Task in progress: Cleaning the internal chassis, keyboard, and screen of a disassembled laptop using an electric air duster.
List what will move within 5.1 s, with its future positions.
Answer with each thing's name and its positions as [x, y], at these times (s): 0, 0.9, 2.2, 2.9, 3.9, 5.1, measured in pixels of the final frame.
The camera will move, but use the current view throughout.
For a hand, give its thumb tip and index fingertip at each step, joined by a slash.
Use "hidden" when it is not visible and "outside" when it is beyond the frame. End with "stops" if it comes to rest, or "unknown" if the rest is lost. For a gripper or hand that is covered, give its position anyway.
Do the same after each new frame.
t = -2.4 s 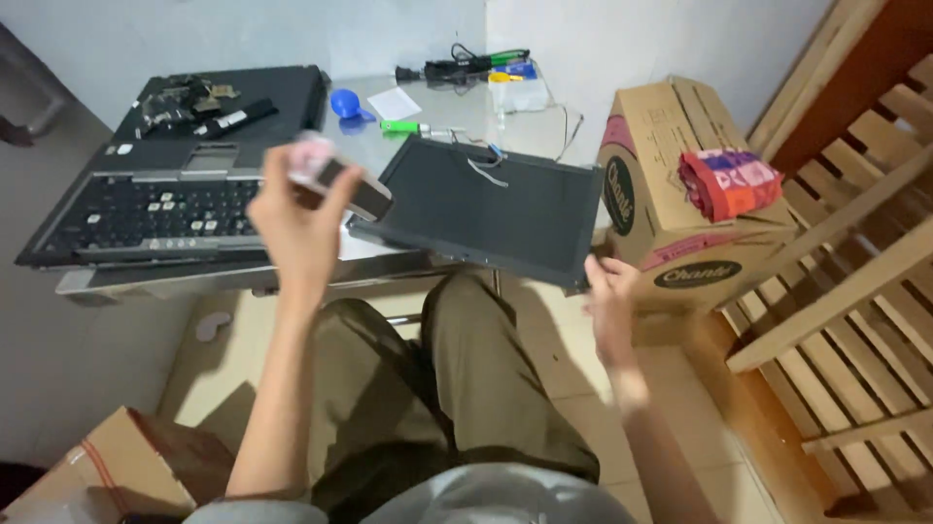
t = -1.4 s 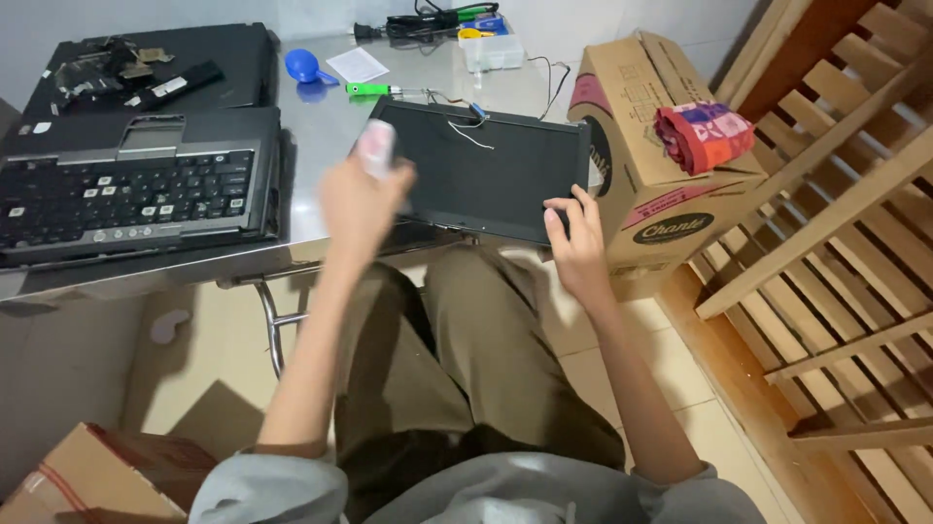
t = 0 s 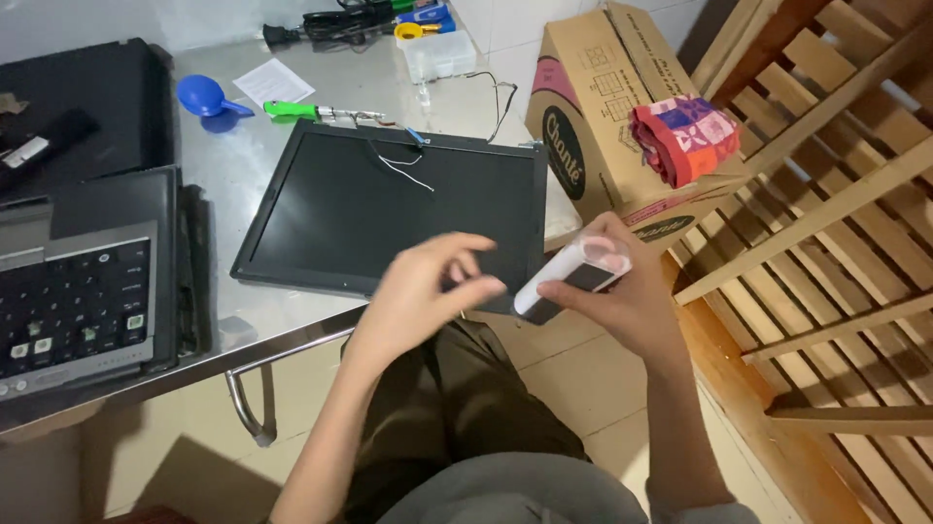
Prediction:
white cleaning brush with pink cap: [571, 277] [595, 168] [540, 194] [562, 124] [538, 119] [490, 161]
detached laptop screen with gray lid: [401, 215] [397, 219] [400, 225] [401, 230] [404, 232] [405, 236]
left hand: [504, 309]/[499, 267] [481, 325]/[467, 295] [454, 324]/[466, 293] [454, 324]/[461, 295] [452, 323]/[455, 292] [437, 330]/[442, 324]
right hand: [541, 289]/[567, 255] [565, 181]/[580, 166] [531, 189]/[533, 165] [540, 143]/[552, 122] [512, 147]/[523, 125] [479, 167]/[483, 153]

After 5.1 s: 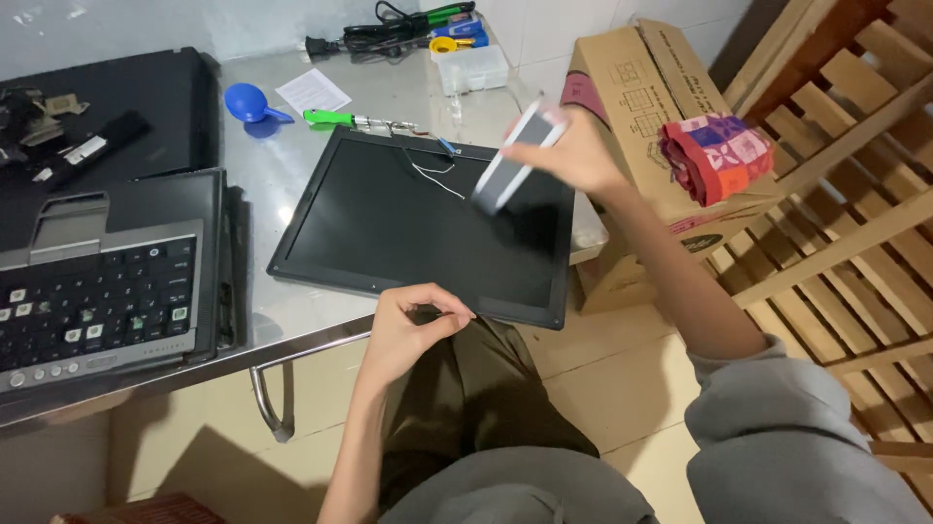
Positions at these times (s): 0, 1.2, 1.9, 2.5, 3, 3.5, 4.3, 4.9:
white cleaning brush with pink cap: [518, 157] [521, 122] [458, 245] [506, 111] [430, 215] [490, 104] [469, 99] [386, 218]
left hand: [458, 320]/[463, 315] [440, 314]/[448, 322] [437, 320]/[441, 328] [437, 320]/[442, 327] [438, 318]/[443, 325] [309, 271]/[281, 235] [312, 265]/[268, 234] [312, 263]/[260, 230]
right hand: [507, 163]/[511, 149] [502, 129]/[515, 116] [445, 253]/[441, 236] [476, 127]/[501, 105] [415, 223]/[419, 206] [462, 117]/[482, 99] [449, 114]/[467, 95] [370, 222]/[377, 205]

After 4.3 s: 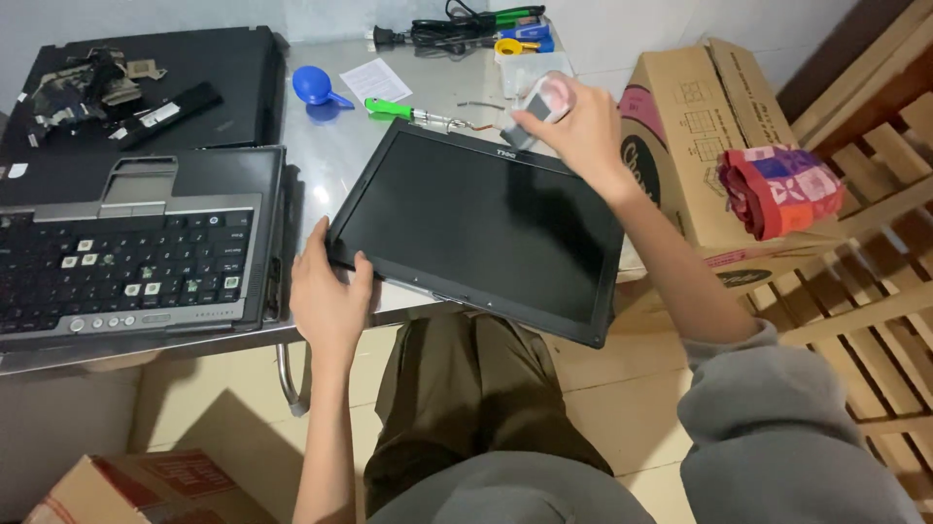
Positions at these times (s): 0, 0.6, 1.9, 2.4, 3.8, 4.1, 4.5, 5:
white cleaning brush with pink cap: [536, 111] [441, 219] [494, 94] [428, 154] [388, 162] [411, 135] [405, 115] [420, 92]
right hand: [514, 123]/[535, 107] [426, 221]/[433, 204] [464, 94]/[488, 70] [413, 147]/[427, 139] [374, 148]/[392, 135] [394, 133]/[410, 119] [385, 116]/[404, 96] [400, 99]/[418, 92]

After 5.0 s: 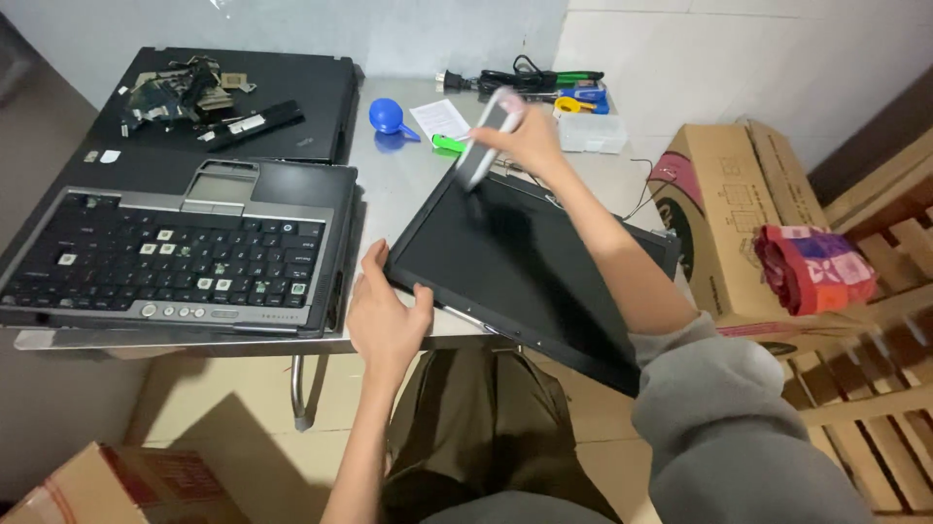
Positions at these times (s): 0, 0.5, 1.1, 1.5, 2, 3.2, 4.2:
white cleaning brush with pink cap: [490, 138] [391, 215] [478, 127] [537, 139] [703, 189] [445, 106] [437, 236]
left hand: [418, 284]/[378, 239] [420, 286]/[341, 231] [417, 286]/[357, 228] [420, 285]/[359, 229] [416, 285]/[360, 227] [419, 285]/[366, 232] [392, 293]/[342, 234]
right hand: [471, 143]/[486, 137] [380, 217]/[385, 195] [455, 138]/[481, 108] [522, 136]/[548, 130] [691, 183]/[714, 169] [432, 113]/[453, 91] [421, 249]/[428, 201]

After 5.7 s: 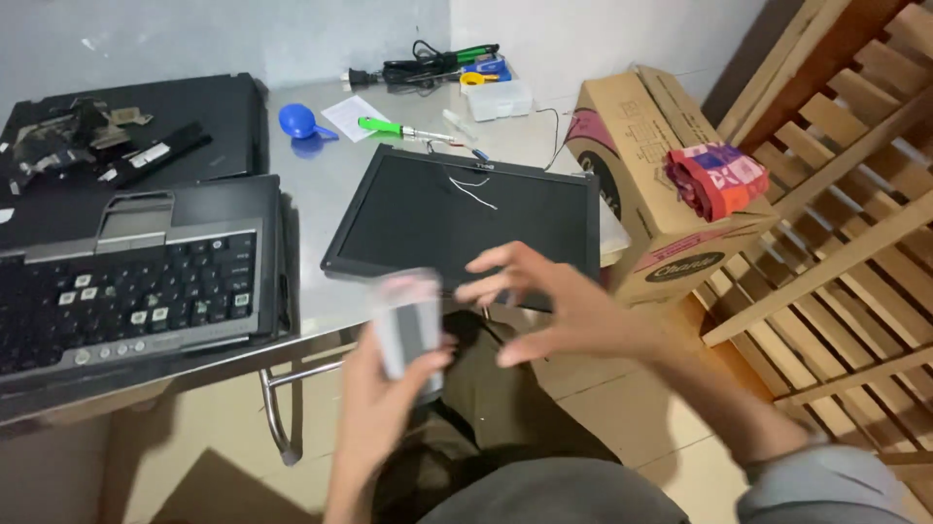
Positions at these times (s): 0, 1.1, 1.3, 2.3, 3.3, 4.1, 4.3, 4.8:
white cleaning brush with pink cap: [410, 332] [478, 323] [438, 317] [281, 294] [412, 281] [269, 167] [142, 135] [188, 141]
detached laptop screen with gray lid: [469, 226] [447, 203] [447, 201] [447, 209] [439, 200] [498, 205] [498, 185] [500, 179]
left hand: [439, 353]/[426, 310] [486, 270]/[423, 244] [498, 283]/[432, 241] [327, 258]/[256, 260] [434, 272]/[381, 249] [306, 158]/[261, 137] [173, 122]/[154, 129] [225, 117]/[142, 114]
right hand: [509, 348]/[491, 275] [527, 280]/[528, 249] [522, 281]/[517, 244] [522, 283]/[515, 250] [542, 274]/[534, 236] [617, 230]/[607, 202] [628, 206]/[626, 192] [643, 140]/[641, 147]

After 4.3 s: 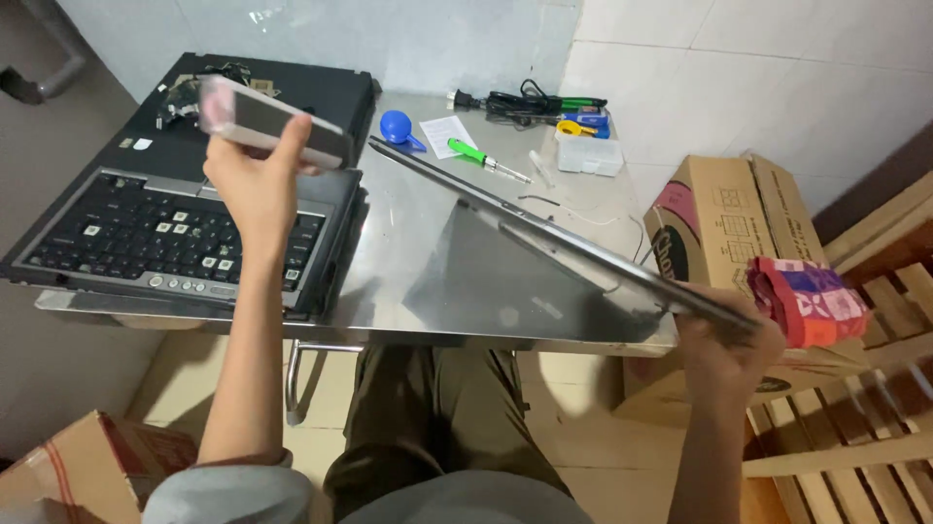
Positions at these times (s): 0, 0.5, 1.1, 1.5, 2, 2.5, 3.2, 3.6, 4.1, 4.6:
white cleaning brush with pink cap: [274, 124] [303, 144] [619, 183] [681, 262] [534, 187] [454, 150] [515, 214] [490, 232] [543, 283] [562, 326]
detached laptop screen with gray lid: [561, 246] [565, 241] [550, 193] [530, 191] [549, 203] [551, 202] [557, 202] [538, 209] stops
left hand: [300, 119]/[285, 120] [337, 133]/[277, 115] [663, 187]/[640, 143] [724, 268]/[698, 205] [574, 187]/[540, 145] [487, 157]/[461, 131] [541, 234]/[510, 197] [516, 243]/[488, 216] [553, 300]/[539, 266] [573, 335]/[557, 294]
right hand: [689, 307]/[692, 291] [725, 246]/[720, 252] [684, 241]/[681, 212] [732, 257]/[684, 227] [743, 237]/[680, 217] [770, 243]/[694, 195] [774, 244]/[698, 203] [702, 202]/[661, 173] [715, 200]/[663, 174] [723, 213]/[671, 176]

